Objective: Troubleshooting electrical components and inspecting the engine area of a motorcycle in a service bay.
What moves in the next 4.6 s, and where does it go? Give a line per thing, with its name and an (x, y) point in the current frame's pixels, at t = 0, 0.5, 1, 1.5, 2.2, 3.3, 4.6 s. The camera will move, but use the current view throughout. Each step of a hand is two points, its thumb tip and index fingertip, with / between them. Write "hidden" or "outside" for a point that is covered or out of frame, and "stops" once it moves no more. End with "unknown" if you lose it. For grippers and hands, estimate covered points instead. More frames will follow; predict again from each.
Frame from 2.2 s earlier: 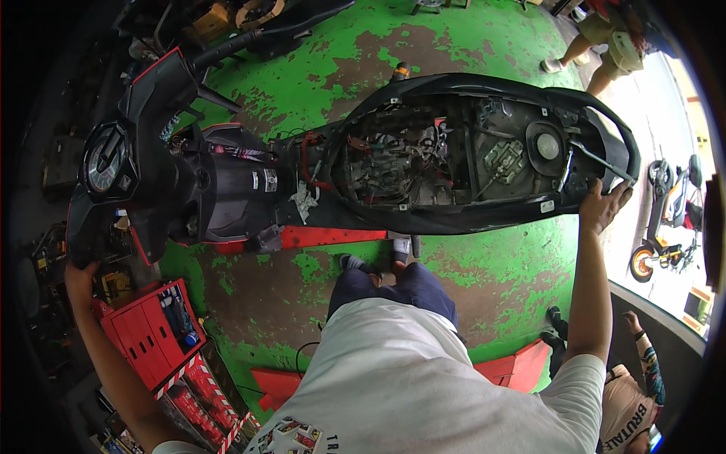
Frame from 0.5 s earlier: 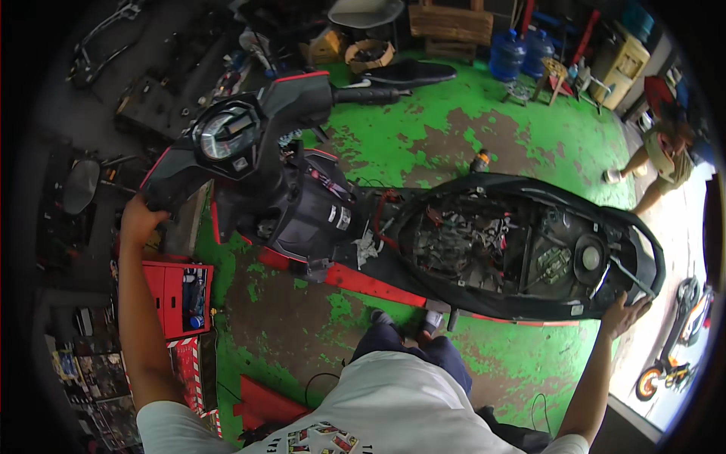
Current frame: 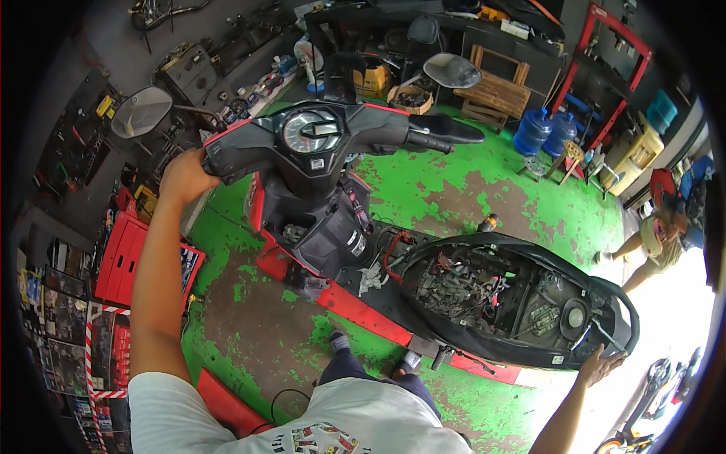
red and black scooter: (380, 250) (352, 246) (340, 260) (356, 261) (388, 242) (355, 230) (326, 234)
left hand: (213, 182)/(203, 156) (208, 189)/(203, 187) (223, 229)/(221, 232) (295, 291)/(288, 291) (256, 370)/(275, 345) (201, 276)/(205, 278) (232, 185)/(239, 183)
right hand: (606, 346)/(627, 352) (530, 371)/(555, 368) (432, 384)/(442, 372) (448, 385)/(454, 371) (390, 343)/(397, 328) (262, 277)/(281, 293) (216, 267)/(254, 246)

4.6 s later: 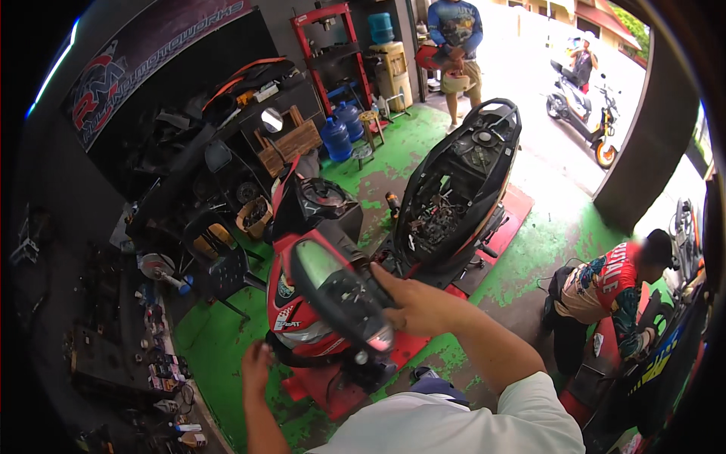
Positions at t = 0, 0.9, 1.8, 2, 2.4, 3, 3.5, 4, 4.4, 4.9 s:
red and black scooter: (369, 261) (379, 263) (380, 256) (385, 260) (359, 265) (468, 188) stops
red drawer with socket set: (95, 354) (95, 354) (95, 354) (95, 354) (95, 354) (95, 354) (95, 354) (95, 354) outside outside
left hand: (262, 346)/(263, 343) (274, 248)/(262, 228) (272, 244)/(267, 237) (282, 239)/(275, 239) (267, 282)/(263, 288) outside outside outside outside outside
right hand: (380, 315)/(376, 267) (475, 354)/(482, 346) (499, 352)/(501, 352) (503, 345)/(504, 346) (494, 340)/(494, 341) (363, 372)/(367, 370) (302, 407)/(305, 404) (256, 409)/(258, 407) (262, 417)/(265, 415) outside

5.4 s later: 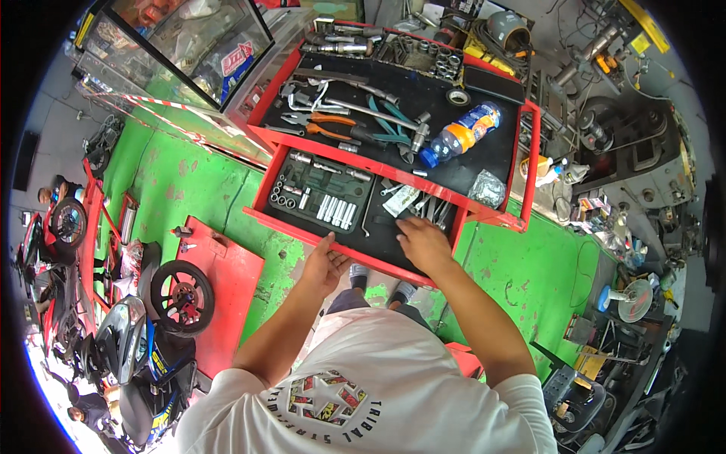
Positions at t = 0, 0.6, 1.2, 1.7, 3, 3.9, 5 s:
red drawer with socket set: (354, 213) (361, 197) (370, 181) (377, 170) stops
red drawer with wrenches: (370, 208) (370, 208) (359, 226) (371, 182) stops
small metal hand tool: hidden (475, 263) hidden hidden (436, 394) (495, 366) (496, 416)
left hand: (330, 236)/(340, 241) (344, 223)/(350, 219) (377, 187)/(377, 187) (393, 171)/(389, 170) (541, 328)/(536, 321) (601, 312)/(597, 309) (535, 445)/(531, 442)
right hand: (405, 240)/(403, 223) (475, 259)/(470, 261) (402, 291)/(405, 286) (436, 217)/(436, 213) (437, 388)/(430, 386) (500, 362)/(492, 362) (499, 420)/(496, 413)

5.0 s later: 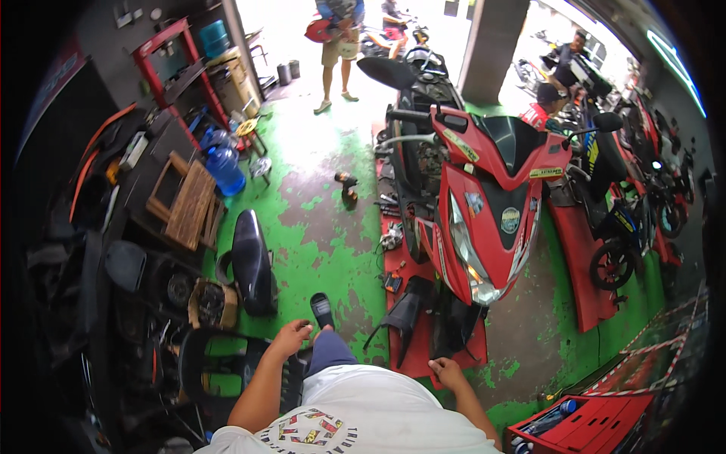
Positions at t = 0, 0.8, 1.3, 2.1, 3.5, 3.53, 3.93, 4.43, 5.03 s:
small metal hand tool: (436, 364) (378, 324) (388, 327) (406, 209) hidden hidden hidden hidden hidden
left hand: (311, 328)/(308, 324) (316, 138)/(323, 136) (416, 124)/(417, 139) (456, 158)/(455, 194) (473, 205)/(466, 209) (472, 202)/(464, 205) (501, 153)/(525, 135) (505, 158)/(537, 139) (502, 155)/(541, 139)
right hand: (428, 362)/(431, 366) (373, 319)/(375, 327) (390, 319)/(385, 323) (410, 197)/(415, 208) (402, 162)/(442, 155) (402, 161)/(441, 155) (431, 110)/(461, 100) (489, 120)/(500, 117) (501, 137)/(510, 146)

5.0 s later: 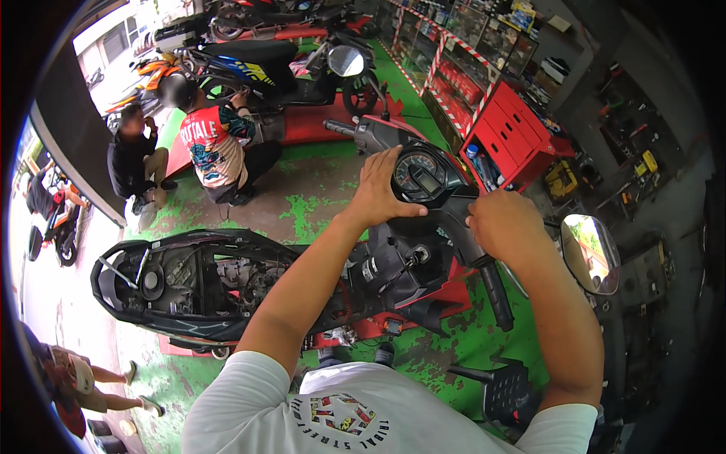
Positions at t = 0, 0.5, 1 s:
right hand: (472, 219)/(480, 212) (459, 207)/(462, 199) (492, 291)/(518, 285)

